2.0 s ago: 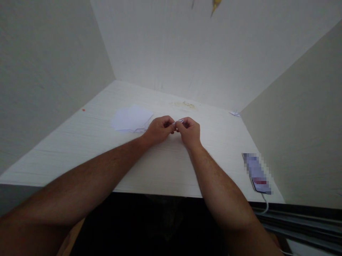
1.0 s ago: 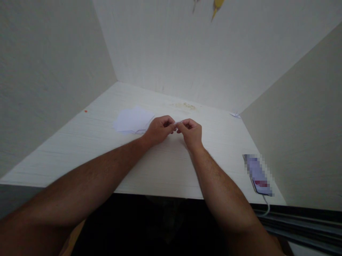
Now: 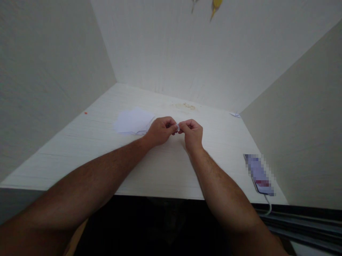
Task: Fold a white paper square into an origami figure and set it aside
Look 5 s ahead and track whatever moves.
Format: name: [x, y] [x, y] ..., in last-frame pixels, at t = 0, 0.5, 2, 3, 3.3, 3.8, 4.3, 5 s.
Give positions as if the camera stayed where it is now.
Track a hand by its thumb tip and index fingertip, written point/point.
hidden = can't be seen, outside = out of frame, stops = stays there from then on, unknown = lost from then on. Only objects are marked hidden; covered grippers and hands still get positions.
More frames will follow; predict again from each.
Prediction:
left hand: [178, 127]/[176, 130] [178, 127]/[177, 130] [178, 128]/[176, 131] [177, 126]/[173, 127] [178, 128]/[174, 128] [176, 126]/[173, 128] [176, 128]/[174, 127] [176, 126]/[171, 122]

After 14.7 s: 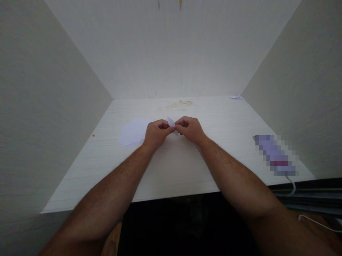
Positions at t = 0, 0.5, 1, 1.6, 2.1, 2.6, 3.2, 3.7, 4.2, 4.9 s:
small folded white origami paper: [172, 124] [175, 125] [176, 130] [175, 132] [175, 133] [174, 131] [174, 130] [173, 124] stops

